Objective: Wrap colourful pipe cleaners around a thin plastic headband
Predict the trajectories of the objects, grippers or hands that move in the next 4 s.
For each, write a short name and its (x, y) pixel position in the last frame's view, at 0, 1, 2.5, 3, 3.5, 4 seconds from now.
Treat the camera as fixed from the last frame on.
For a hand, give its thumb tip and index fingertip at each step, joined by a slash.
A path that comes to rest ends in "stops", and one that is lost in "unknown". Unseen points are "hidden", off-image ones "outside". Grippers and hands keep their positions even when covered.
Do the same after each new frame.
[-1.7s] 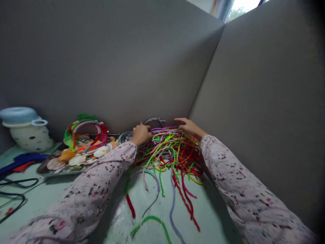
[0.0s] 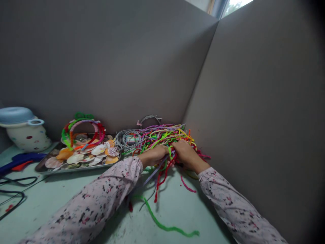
pile of colourful pipe cleaners: (169, 141) (163, 145) stops
lilac and green pipe cleaner bunch: hidden (161, 121) (150, 118) (148, 125) (144, 160) (161, 121)
red pipe cleaner: (159, 178) (149, 181) stops
right hand: (172, 152)/(172, 150) (164, 128)/(163, 127) (173, 125)/(174, 123) (161, 139)/(157, 139) (156, 176)/(155, 183) (171, 125)/(171, 125)

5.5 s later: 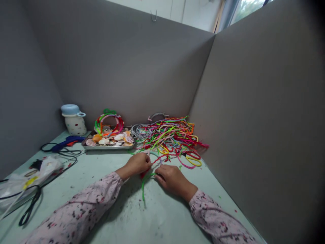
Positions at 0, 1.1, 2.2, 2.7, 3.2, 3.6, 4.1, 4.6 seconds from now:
long green pipe cleaner: (153, 175) (157, 172) (158, 162) (167, 160) (181, 156) (182, 154) stops
red pipe cleaner: (153, 163) (160, 123) hidden hidden hidden hidden hidden hidden
left hand: (150, 164)/(149, 167) (159, 121)/(158, 121) (159, 160)/(161, 161) (166, 171)/(165, 174) (166, 172)/(165, 178) (168, 179)/(165, 181) (169, 181)/(165, 188) (168, 177)/(164, 182)
right hand: (156, 177)/(157, 177) (160, 173)/(161, 174) (164, 166)/(160, 168) (167, 160)/(164, 164) (170, 156)/(169, 161) (170, 156)/(169, 161) (172, 156)/(170, 161) (174, 155)/(171, 160)

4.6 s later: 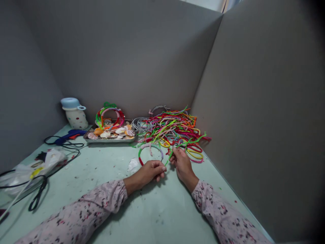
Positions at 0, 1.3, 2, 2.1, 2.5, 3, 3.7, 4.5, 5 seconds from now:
left hand: (168, 167)/(165, 172) (166, 169)/(164, 173) (164, 170)/(164, 176) (164, 169)/(164, 176) (163, 168)/(164, 174) (156, 161)/(156, 167) (157, 155)/(161, 164) (161, 158)/(162, 170) (165, 167)/(163, 174)

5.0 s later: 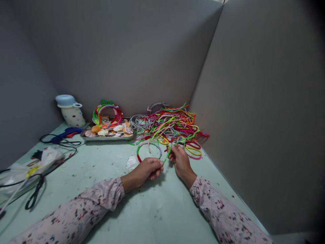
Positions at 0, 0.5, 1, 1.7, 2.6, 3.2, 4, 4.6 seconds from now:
long green pipe cleaner: (178, 143) (174, 145) (173, 144) (170, 146) (166, 149) (165, 151) (168, 149) (170, 147)
left hand: (164, 164)/(162, 171) (159, 169)/(158, 174) (164, 167)/(162, 170) (162, 171)/(164, 171) (164, 164)/(162, 166) (162, 165)/(160, 168) (164, 167)/(161, 170) (165, 172)/(163, 174)
right hand: (172, 145)/(172, 150) (170, 147)/(171, 151) (167, 147)/(167, 152) (164, 151)/(164, 155) (163, 152)/(164, 155) (165, 150)/(167, 156) (166, 149)/(168, 155) (170, 146)/(170, 151)

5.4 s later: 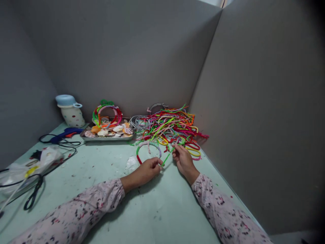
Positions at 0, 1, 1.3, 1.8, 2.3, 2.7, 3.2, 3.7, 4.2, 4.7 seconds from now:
long green pipe cleaner: (174, 147) (175, 147) (175, 148) (172, 151) (172, 151) (172, 153) (172, 156) (163, 172) (162, 170) (162, 173)
left hand: (162, 168)/(164, 167) (168, 175)/(167, 176) (169, 179)/(168, 178) (168, 188)/(167, 183) (168, 191)/(168, 187) (166, 195)/(168, 190) (167, 193)/(170, 187) (167, 170)/(162, 174) (167, 173)/(162, 175) (166, 178)/(165, 179)
right hand: (175, 144)/(175, 147) (176, 142)/(175, 145) (176, 143)/(176, 145) (174, 144)/(173, 148) (174, 144)/(172, 148) (172, 145)/(170, 150) (173, 145)/(171, 149) (162, 153)/(162, 158) (166, 148)/(164, 155) (167, 149)/(164, 157)

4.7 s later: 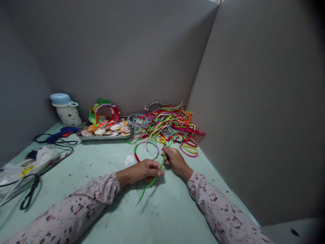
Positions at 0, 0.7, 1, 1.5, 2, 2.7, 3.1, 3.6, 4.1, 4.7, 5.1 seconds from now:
long green pipe cleaner: (160, 170) (157, 173) (155, 177) (153, 177) (153, 177) (153, 177) (154, 176) stops
left hand: (163, 175)/(163, 176) (163, 165)/(158, 170) (163, 167)/(160, 170) (163, 168)/(159, 170) (163, 168)/(158, 171) stops
right hand: (165, 146)/(162, 155) (163, 147)/(160, 151) (166, 145)/(163, 150) (164, 146)/(165, 153) (172, 141)/(170, 144) (172, 140)/(171, 147) (174, 141)/(171, 143) (175, 145)/(173, 142) (177, 144)/(173, 141) (177, 142)/(176, 142) (176, 142)/(177, 143)

